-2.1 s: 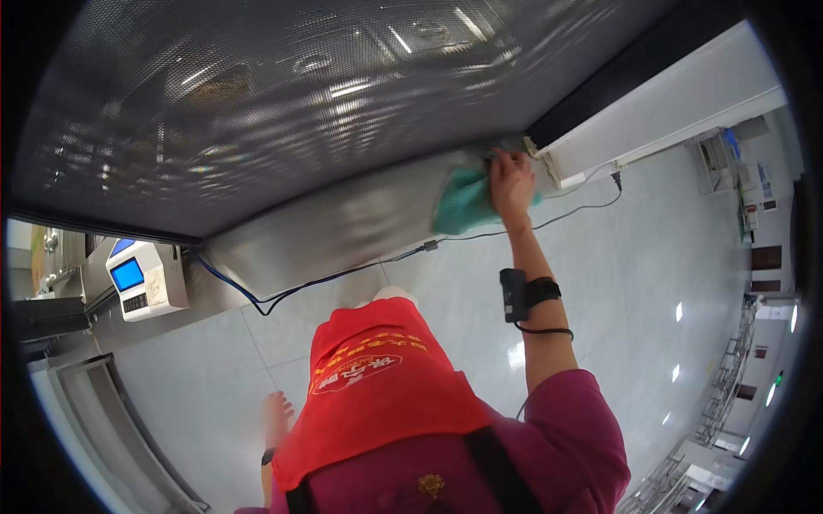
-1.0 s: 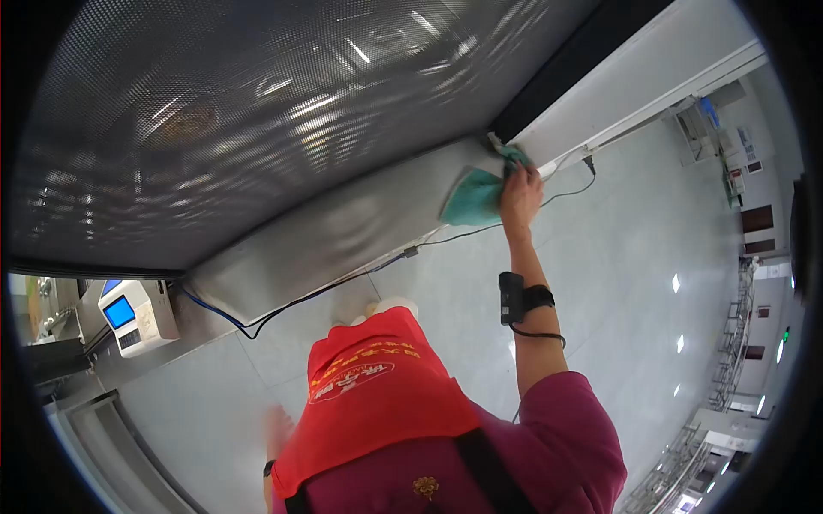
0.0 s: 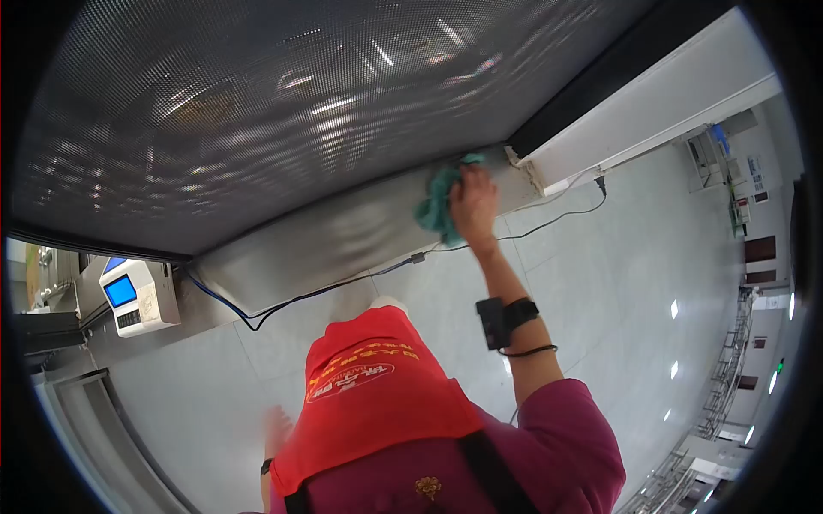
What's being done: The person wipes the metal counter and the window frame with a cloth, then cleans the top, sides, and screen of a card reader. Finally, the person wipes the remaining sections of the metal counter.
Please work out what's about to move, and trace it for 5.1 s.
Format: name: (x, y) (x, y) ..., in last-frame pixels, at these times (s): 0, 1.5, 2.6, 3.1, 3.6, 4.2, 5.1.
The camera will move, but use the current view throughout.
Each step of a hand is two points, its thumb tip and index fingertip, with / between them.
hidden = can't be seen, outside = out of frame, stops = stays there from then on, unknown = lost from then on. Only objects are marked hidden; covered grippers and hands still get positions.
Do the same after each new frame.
green cleaning cloth: (446, 200) (384, 245) (391, 240) (464, 207) (467, 208) (490, 208) (485, 217)
left hand: (281, 407)/(282, 406) (420, 205)/(421, 182) (418, 222)/(412, 190) (511, 187)/(508, 159) (507, 186)/(510, 161) (528, 208)/(543, 194) (514, 218)/(526, 214)
right hand: (456, 185)/(463, 168) (472, 248)/(474, 223) (530, 308)/(532, 295) (532, 336)/(533, 326) (536, 323)/(537, 311) stops

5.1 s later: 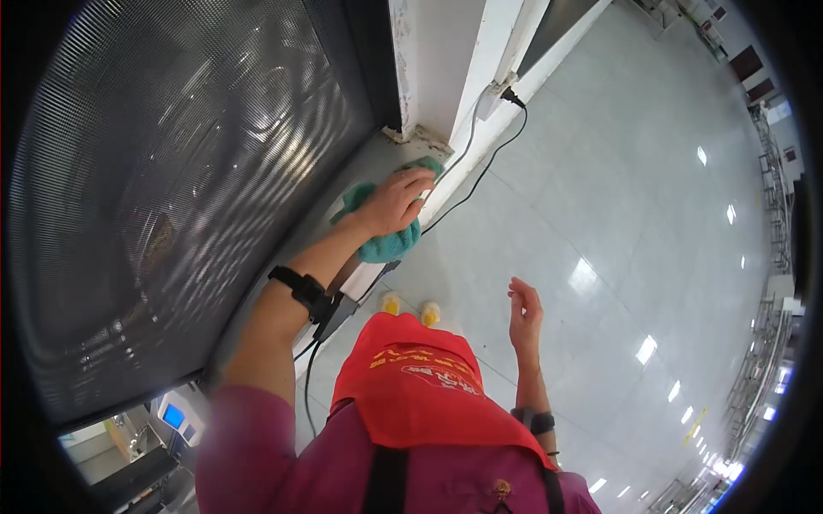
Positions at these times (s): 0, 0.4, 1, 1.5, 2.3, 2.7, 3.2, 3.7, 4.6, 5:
green cleaning cloth: (386, 218) (359, 231) (273, 351) (307, 311) (248, 372) (275, 344) (253, 364) (311, 291) (314, 285) (360, 220)
left hand: (419, 200)/(430, 187) (399, 217)/(378, 178) (269, 328)/(237, 326) (326, 277)/(290, 258) (245, 363)/(213, 371) (283, 321)/(242, 315) (247, 356)/(216, 362) (323, 269)/(292, 250) (314, 263)/(290, 248) (372, 189)/(363, 165)
right hand: (519, 294)/(514, 281) (506, 289)/(500, 278) (462, 267)/(450, 260) (463, 278)/(452, 271) (389, 308)/(378, 303) (400, 297)/(388, 291) (397, 292)/(386, 287) (447, 282)/(436, 276) (477, 268)/(466, 260) (531, 275)/(522, 267)

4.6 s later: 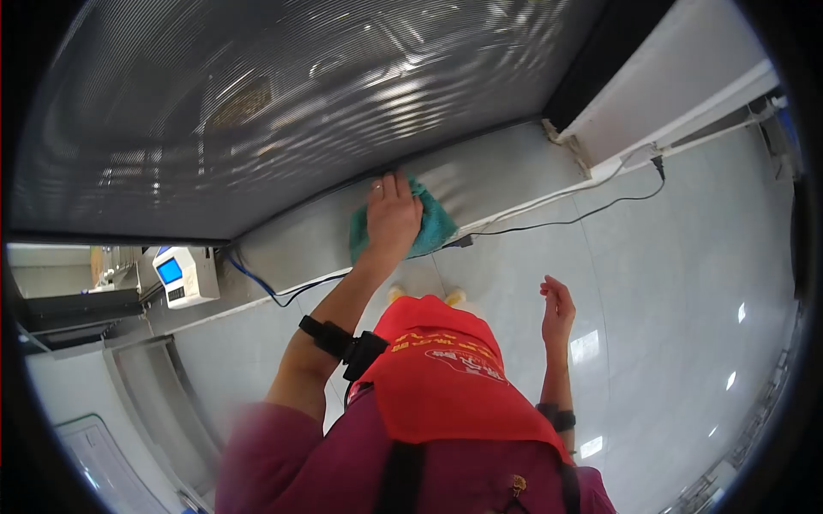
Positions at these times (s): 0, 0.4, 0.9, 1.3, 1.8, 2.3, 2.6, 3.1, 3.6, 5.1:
green cleaning cloth: (404, 221) (483, 186) (468, 201) (412, 217) (494, 171) (500, 176) (506, 245) (273, 328) (238, 338) (249, 261)
blue and black cables: (276, 296) (276, 296) (276, 296) (276, 296) (276, 296) (276, 296) (276, 296) (276, 296) (276, 296) (239, 315)
left hand: (415, 200)/(401, 172) (510, 166)/(515, 140) (473, 185)/(466, 161) (418, 199)/(413, 172) (523, 154)/(533, 134) (540, 186)/(556, 181) (512, 261)/(542, 241) (281, 333)/(268, 323) (236, 335)/(226, 318) (243, 338)/(246, 313)
right hand: (553, 290)/(547, 278) (588, 324)/(585, 312) (588, 321)/(585, 308) (588, 313)/(585, 300) (594, 335)/(593, 323) (584, 324)/(583, 312) (554, 291)/(550, 277) (363, 298)/(349, 288) (234, 339)/(239, 331) (246, 283)/(229, 267)

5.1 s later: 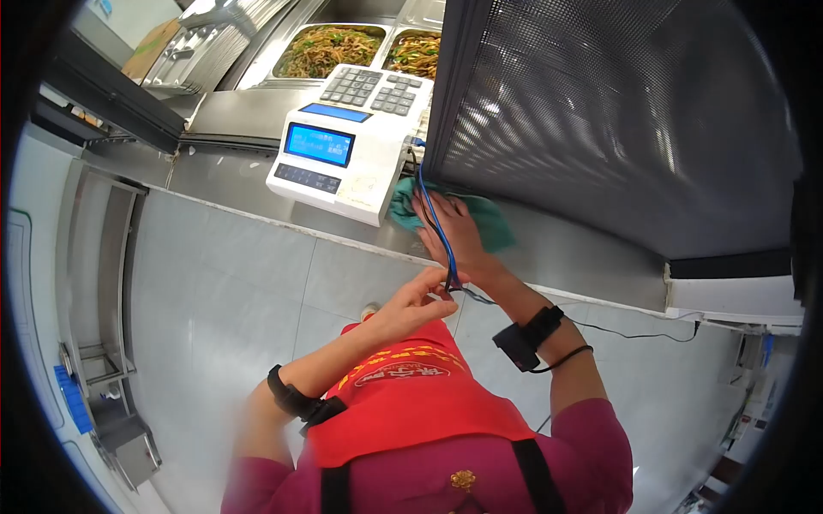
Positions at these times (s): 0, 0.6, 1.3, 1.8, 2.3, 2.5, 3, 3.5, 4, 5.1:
green cleaning cloth: (453, 216) (442, 217) (434, 222) (455, 239) (458, 221) (377, 169) (352, 162) (356, 168) (354, 190) (379, 179)
left hand: (452, 308)/(468, 280) (456, 315)/(469, 280) (455, 319)/(469, 281) (463, 316)/(478, 285) (360, 281)/(373, 273) (270, 242)/(275, 225) (265, 196)/(280, 181) stops
right hand: (422, 231)/(417, 201) (415, 243)/(402, 223) (415, 250)/(395, 236) (470, 274)/(453, 264) (469, 251)/(468, 220) (380, 209)/(362, 178) (358, 194)/(342, 167) (352, 204)/(338, 175) (348, 221)/(336, 199) (378, 194)/(378, 168)

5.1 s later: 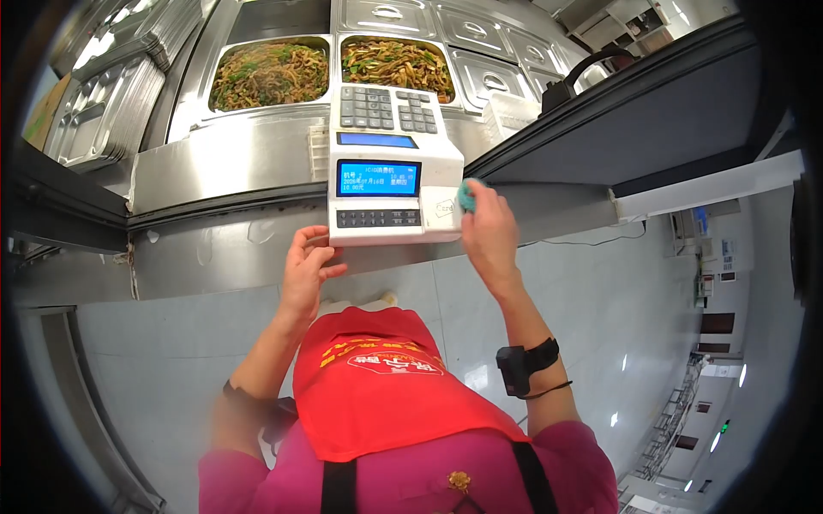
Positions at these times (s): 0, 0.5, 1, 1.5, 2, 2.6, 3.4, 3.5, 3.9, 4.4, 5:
green cleaning cloth: (469, 198) (467, 196) (462, 179) (460, 154) (453, 161) (454, 190) (466, 197) (457, 184) (467, 221) (467, 232) (464, 194)
right hand: (470, 212)/(466, 189) (463, 229)/(452, 208) (452, 203)/(445, 184) (444, 175)/(444, 158) (436, 185)/(434, 163) (441, 220)/(435, 201) (464, 203)/(465, 190) (447, 203)/(447, 188) (455, 239)/(461, 217) (454, 249)/(460, 226) (463, 195)/(464, 175)

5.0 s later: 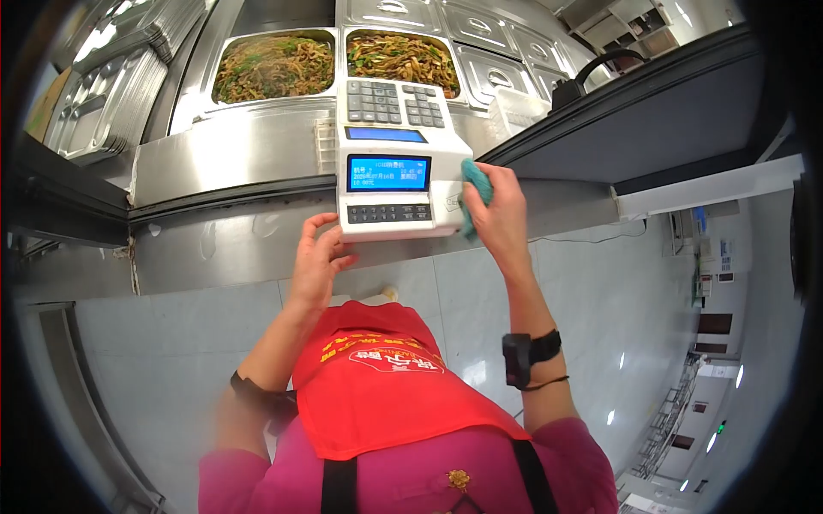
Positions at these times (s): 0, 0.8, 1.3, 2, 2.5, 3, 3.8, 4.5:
green cleaning cloth: (476, 189) (409, 140) (412, 137) (409, 137) (421, 154) (436, 167) (373, 186) (429, 183)
right hand: (474, 190)/(476, 170) (404, 164)/(394, 154) (403, 169)/(389, 159) (393, 169)/(385, 163) (415, 197)/(405, 189) (419, 201)/(411, 190) (354, 223)/(347, 211) (404, 211)/(404, 206)

